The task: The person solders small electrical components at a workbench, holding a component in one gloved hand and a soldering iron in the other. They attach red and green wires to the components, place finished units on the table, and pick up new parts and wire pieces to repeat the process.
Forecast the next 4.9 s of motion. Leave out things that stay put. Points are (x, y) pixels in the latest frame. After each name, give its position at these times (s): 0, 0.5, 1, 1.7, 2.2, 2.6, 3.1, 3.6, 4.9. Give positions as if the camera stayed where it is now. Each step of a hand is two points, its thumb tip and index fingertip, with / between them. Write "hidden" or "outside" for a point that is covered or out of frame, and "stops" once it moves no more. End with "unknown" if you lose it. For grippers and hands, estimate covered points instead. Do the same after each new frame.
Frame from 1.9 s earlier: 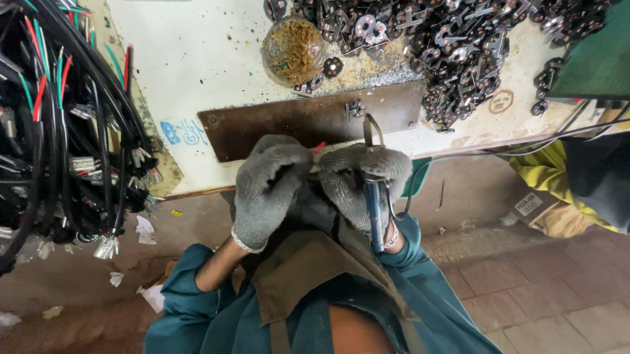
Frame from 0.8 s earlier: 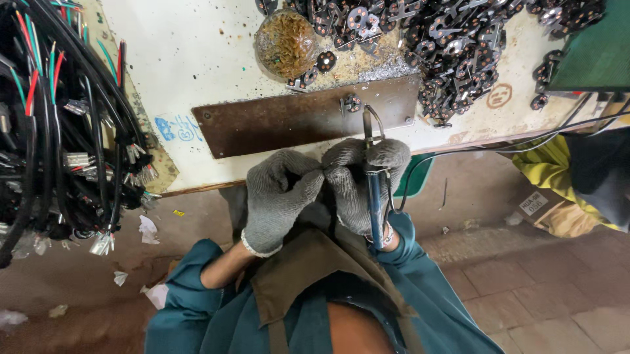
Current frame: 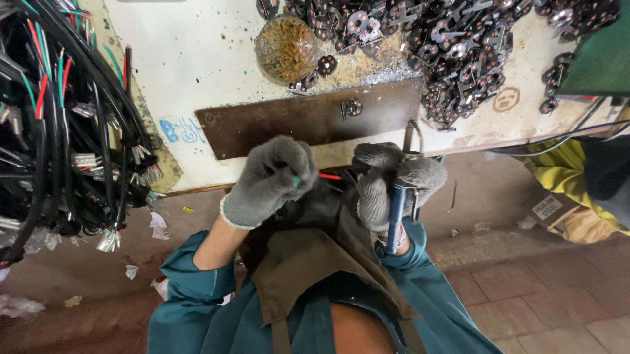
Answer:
soldering iron with blue handle: (403, 187) (382, 186) (374, 172) (370, 182) (378, 174) (386, 153) (353, 153) (374, 183) (372, 180)
black cable with red and green wires: (311, 177) (322, 157) (320, 166) (317, 160) (323, 161) (193, 152) (214, 193) (227, 177) (229, 172)
small round black component with metal bracket: (351, 107) (351, 107) (351, 107) (351, 107) (351, 107) (349, 105) (318, 116) (321, 120) (324, 125)
left hand: (291, 176)/(300, 170) (311, 165)/(314, 153) (312, 163)/(314, 165) (313, 171)/(308, 159) (318, 173)/(319, 172) (281, 86)/(266, 83) (309, 136)/(299, 132) (313, 138)/(308, 127) (320, 140)/(312, 123)
right hand: (356, 171)/(366, 157) (333, 166)/(344, 162) (326, 171)/(359, 152) (318, 171)/(334, 158) (328, 164)/(340, 163) (357, 132)/(383, 136) (322, 134)/(349, 128) (350, 164)/(354, 153) (340, 167)/(348, 155)

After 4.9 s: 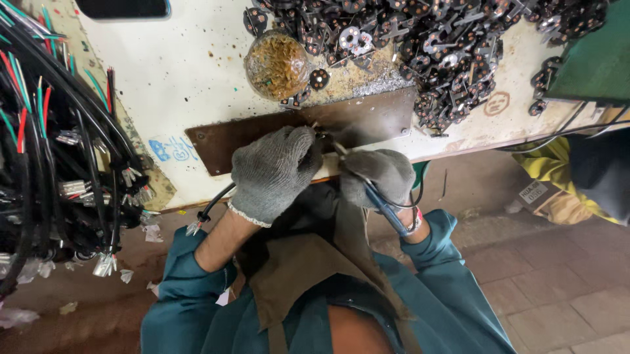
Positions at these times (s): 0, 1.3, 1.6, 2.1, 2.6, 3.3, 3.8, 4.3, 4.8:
soldering iron with blue handle: (370, 188) (393, 190) (397, 204) (373, 170) (328, 191) (368, 180) (378, 172) (382, 177) (400, 162)
black cable with red and green wires: (226, 190) (225, 185) (214, 196) (223, 192) (224, 214) (294, 166) (310, 157) (297, 147) (231, 81)
small round black component with metal bracket: (320, 137) (318, 134) (305, 144) (311, 140) (313, 136) (309, 132) (305, 130) (289, 123) (226, 67)
left hand: (316, 150)/(308, 136) (316, 153)/(308, 138) (303, 154)/(297, 152) (310, 155)/(299, 152) (311, 144)/(299, 146) (314, 162)/(295, 148) (308, 162)/(312, 162) (300, 150)/(293, 148) (256, 122)/(247, 118)
right hand: (338, 176)/(345, 164) (359, 158)/(368, 162) (364, 161)/(374, 169) (338, 149)/(353, 149) (321, 180)/(322, 174) (321, 167)/(322, 158) (330, 164)/(347, 145) (330, 155)/(347, 144) (354, 141)/(374, 134)

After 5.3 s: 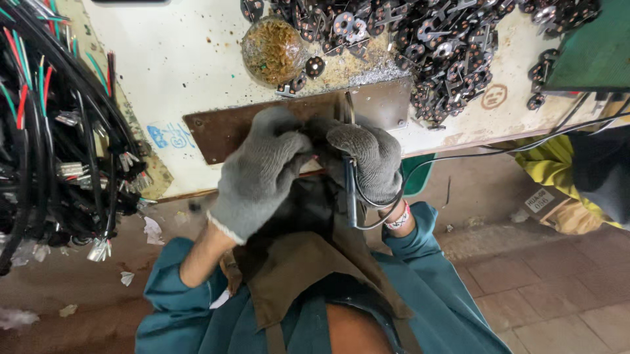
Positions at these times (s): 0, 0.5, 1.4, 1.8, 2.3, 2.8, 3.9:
soldering iron with blue handle: (350, 161) (354, 160) (364, 187) (367, 188) (356, 191) (361, 186) (356, 193)
black cable with red and green wires: (212, 200) (226, 185) (225, 179) (228, 180) (230, 182) stops
left hand: (301, 160)/(296, 153) (308, 142)/(305, 134) (311, 139)/(305, 128) (312, 138)/(308, 129) (316, 152)/(311, 134) (314, 147)/(309, 131) (312, 152)/(308, 136)
right hand: (323, 152)/(335, 139) (321, 161)/(343, 137) (338, 172)/(348, 156) (340, 183)/(344, 167) (337, 190)/(339, 173) (340, 171)/(342, 164) (347, 184)/(341, 176)

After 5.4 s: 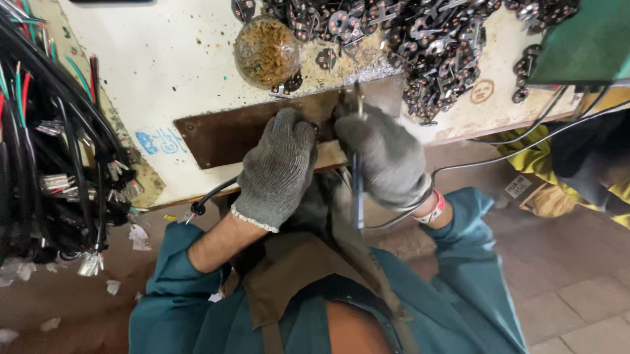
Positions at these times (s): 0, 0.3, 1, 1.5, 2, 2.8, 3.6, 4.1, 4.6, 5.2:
soldering iron with blue handle: (357, 157) (372, 157) (350, 154) (379, 183) (326, 155) (372, 148) (361, 165) (361, 181) (360, 184) (357, 173)
black cable with red and green wires: (230, 183) (229, 183) (211, 193) (212, 192) (199, 201) hidden (102, 84) stops
black cable with red and green wires: hidden hidden hidden hidden hidden hidden (294, 156) (302, 167) (300, 174) (307, 165)
small round black component with metal bracket: (314, 129) (314, 129) (293, 135) (296, 136) (291, 136) hidden hidden hidden hidden hidden
small round black component with metal bracket: (344, 101) (338, 101) (315, 118) (317, 107) (290, 91) (317, 104) stops
left hand: (311, 144)/(304, 131) (313, 140)/(308, 130) (292, 142)/(285, 136) (291, 144)/(285, 138) (269, 159)/(251, 136) (65, 122)/(20, 99) (286, 168)/(285, 163) (294, 184)/(290, 170) (293, 180)/(296, 174) (304, 170)/(301, 172)
right hand: (345, 142)/(337, 123) (343, 128)/(348, 114) (317, 132)/(333, 124) (346, 181)/(352, 150) (307, 142)/(314, 134) (348, 126)/(367, 124) (319, 165)/(332, 156) (305, 169)/(310, 156) (315, 178)/(342, 160) (316, 163)/(321, 160)

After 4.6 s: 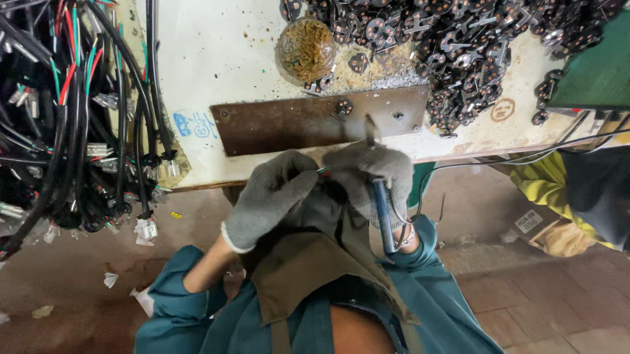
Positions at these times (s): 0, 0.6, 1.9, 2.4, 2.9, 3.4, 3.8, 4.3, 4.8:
soldering iron with blue handle: (379, 185) (376, 177) (369, 187) (360, 184) (367, 180) (364, 181) (352, 191) (353, 189) (408, 192)
black cable with red and green wires: (320, 172) (327, 165) (227, 194) (232, 189) (225, 195) (224, 196) (222, 197) (224, 196) (219, 189)
small round black component with metal bracket: (344, 108) (344, 108) (324, 127) (325, 134) (323, 128) (322, 130) (323, 132) (322, 130) (313, 131)
left hand: (312, 178)/(314, 173) (324, 169)/(320, 171) (315, 141)/(312, 127) (319, 149)/(314, 130) (317, 142)/(313, 131) (316, 146)/(312, 128) (316, 150)/(312, 132) (314, 143)/(311, 131) (310, 139)/(307, 130)
right hand: (336, 176)/(364, 160) (336, 163)/(342, 160) (349, 177)/(354, 167) (348, 165)/(347, 163) (346, 165)/(349, 158) (342, 168)/(348, 160) (337, 176)/(336, 170) (337, 181)/(337, 167) (376, 165)/(387, 149)

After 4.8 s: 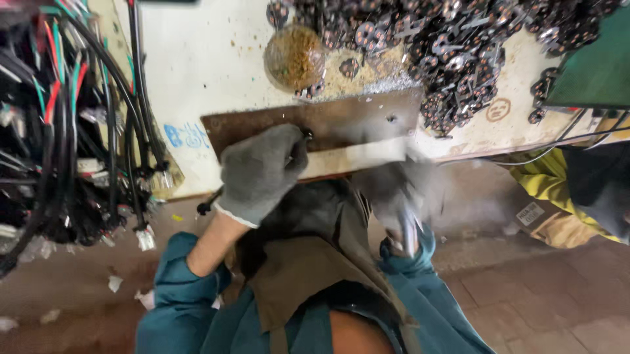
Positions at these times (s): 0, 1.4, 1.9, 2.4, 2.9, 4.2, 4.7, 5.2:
soldering iron with blue handle: (404, 197) (363, 183) (380, 170) (394, 173) (364, 175) (355, 169) (372, 179) (363, 196)
black cable with red and green wires: (214, 199) (310, 175) (317, 165) (282, 123) (304, 158) (224, 196) (226, 193) (227, 192)
small round black component with metal bracket: (307, 136) (313, 140) (315, 136) (260, 97) (294, 135) (322, 138) stops
left hand: (304, 145)/(301, 136) (310, 169)/(311, 150) (312, 168)/(312, 161) (277, 134)/(271, 129) (304, 163)/(298, 153) (312, 153)/(307, 143) (312, 156)/(309, 141) (313, 146)/(309, 136)
right hand: (371, 169)/(381, 154) (327, 170)/(330, 160) (326, 163)/(337, 150) (348, 151)/(362, 137) (331, 158)/(344, 158) (319, 164)/(343, 145) (336, 180)/(345, 144) (341, 191)/(344, 176)

